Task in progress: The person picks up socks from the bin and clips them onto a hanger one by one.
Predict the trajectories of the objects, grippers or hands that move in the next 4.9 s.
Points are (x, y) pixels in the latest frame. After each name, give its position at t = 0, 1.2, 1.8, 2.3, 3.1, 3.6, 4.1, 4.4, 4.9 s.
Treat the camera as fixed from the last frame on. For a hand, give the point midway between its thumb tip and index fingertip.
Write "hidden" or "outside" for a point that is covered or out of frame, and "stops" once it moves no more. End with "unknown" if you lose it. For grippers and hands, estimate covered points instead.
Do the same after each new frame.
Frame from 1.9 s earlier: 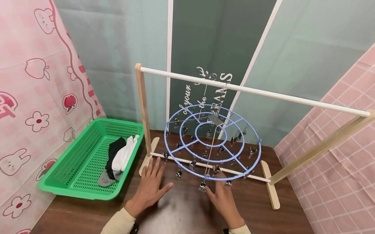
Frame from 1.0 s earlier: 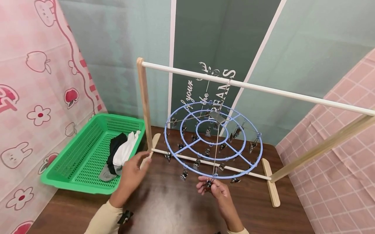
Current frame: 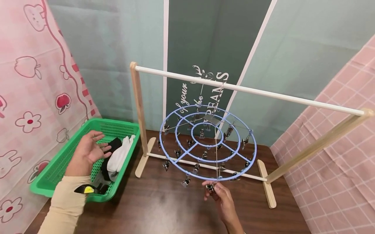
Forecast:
white sock: (118, 157) (118, 157) (118, 157) (120, 155) (117, 150) (120, 148) (117, 150) (114, 152) (112, 160)
left hand: (102, 134) (125, 144) (121, 148) (122, 150) (119, 144) (128, 137) (125, 139) (125, 140) (126, 148)
right hand: (213, 188) (207, 191) (209, 188) (211, 187) (209, 189) (208, 191) (208, 191) (209, 194) (209, 197)

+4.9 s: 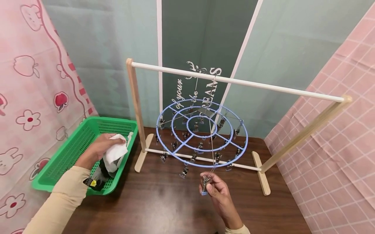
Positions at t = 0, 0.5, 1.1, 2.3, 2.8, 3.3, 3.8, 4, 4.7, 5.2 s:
white sock: (115, 152) (130, 163) (166, 201) (170, 198) (172, 197) (175, 197) (177, 199) (179, 200) stops
left hand: (126, 143) (142, 156) (168, 189) (172, 183) (174, 183) (179, 186) (184, 188) (187, 190) (188, 190) (190, 191)
right hand: (207, 183) (209, 183) (204, 182) (207, 186) (210, 182) (203, 173) (204, 176) (205, 177) (208, 180) (210, 181)

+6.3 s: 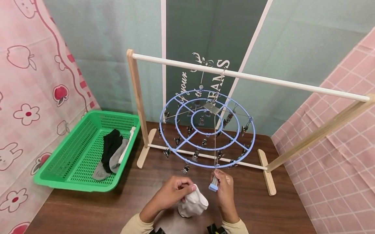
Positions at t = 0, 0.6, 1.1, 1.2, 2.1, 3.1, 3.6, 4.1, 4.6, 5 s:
white sock: (193, 203) (199, 205) (201, 205) (201, 205) (200, 205) (202, 202) (201, 201) (199, 195) (202, 192) (200, 192)
left hand: (200, 193) (206, 193) (211, 192) (211, 192) (210, 190) (211, 186) (211, 188) (203, 189) (190, 184) (183, 179)

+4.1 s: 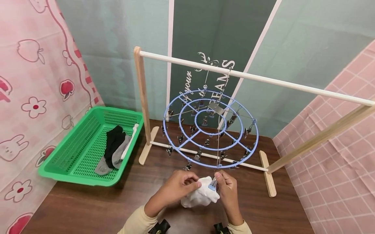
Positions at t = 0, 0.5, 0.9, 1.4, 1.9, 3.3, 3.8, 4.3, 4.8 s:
white sock: (200, 194) (204, 191) (201, 191) (206, 185) (211, 180) (229, 179) stops
left hand: (205, 187) (192, 182) (186, 177) (174, 168) (156, 149) (132, 124) (132, 129) (136, 132) (133, 131)
right hand: (220, 180) (218, 179) (219, 178) (221, 174) (229, 173) (195, 178) (198, 182) (202, 184) (204, 186)

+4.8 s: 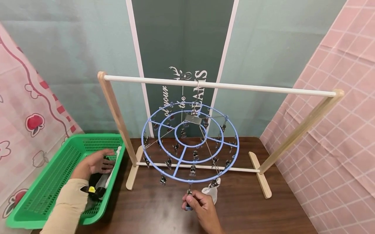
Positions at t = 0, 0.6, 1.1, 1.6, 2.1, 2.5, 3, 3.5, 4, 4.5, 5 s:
white sock: (113, 168) (113, 168) (114, 167) (114, 166) (110, 161) (111, 159) (110, 167) (121, 183) (129, 198) (145, 206) (158, 210)
left hand: (114, 153) (116, 154) (119, 160) (123, 158) (109, 154) (110, 149) (120, 150) (133, 171) (142, 190) (152, 198) (168, 196)
right hand: (190, 202) (189, 202) (191, 202) (193, 200) (195, 204) (196, 202) (195, 199) (196, 204) (199, 208) (197, 204) (197, 200)

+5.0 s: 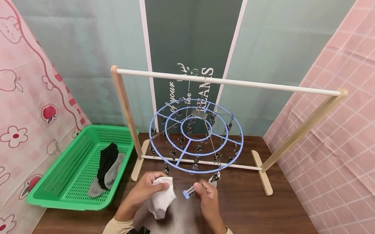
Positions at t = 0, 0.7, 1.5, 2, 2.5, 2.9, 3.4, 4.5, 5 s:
white sock: (162, 198) (177, 202) (182, 204) (179, 203) (182, 205) (184, 204) (178, 200) (171, 196) (169, 197)
left hand: (172, 187) (187, 187) (191, 187) (191, 188) (194, 192) (195, 197) (188, 193) (177, 187) (174, 186)
right hand: (200, 191) (203, 188) (206, 189) (204, 192) (204, 193) (200, 194) (216, 193) (232, 169) (226, 172)

